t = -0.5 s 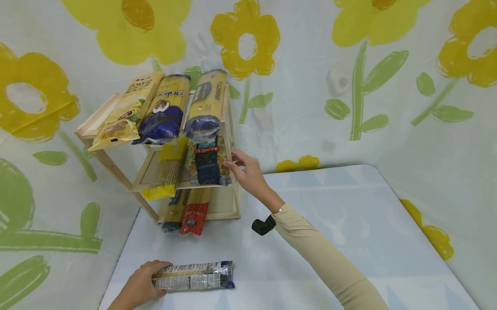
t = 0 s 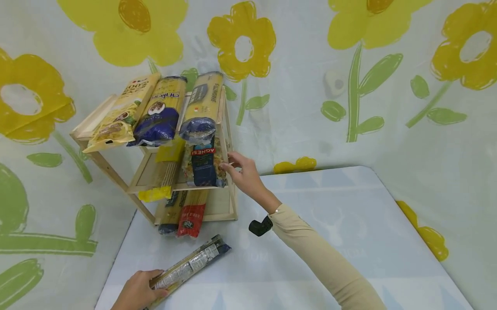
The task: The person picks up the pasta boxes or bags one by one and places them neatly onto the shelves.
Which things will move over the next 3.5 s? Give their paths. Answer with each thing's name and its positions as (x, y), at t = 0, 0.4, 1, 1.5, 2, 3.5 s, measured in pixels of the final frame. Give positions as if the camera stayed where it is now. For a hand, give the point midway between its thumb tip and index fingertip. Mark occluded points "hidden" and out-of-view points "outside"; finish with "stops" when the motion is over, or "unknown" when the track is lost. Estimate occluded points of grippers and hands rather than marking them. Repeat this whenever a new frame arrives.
clear spaghetti bag with dark blue ends and white label: (189, 267) (195, 265) (196, 254) (199, 238) (200, 235) (220, 200)
left hand: (164, 287) (172, 285) (176, 274) (183, 259) (181, 256) (220, 204)

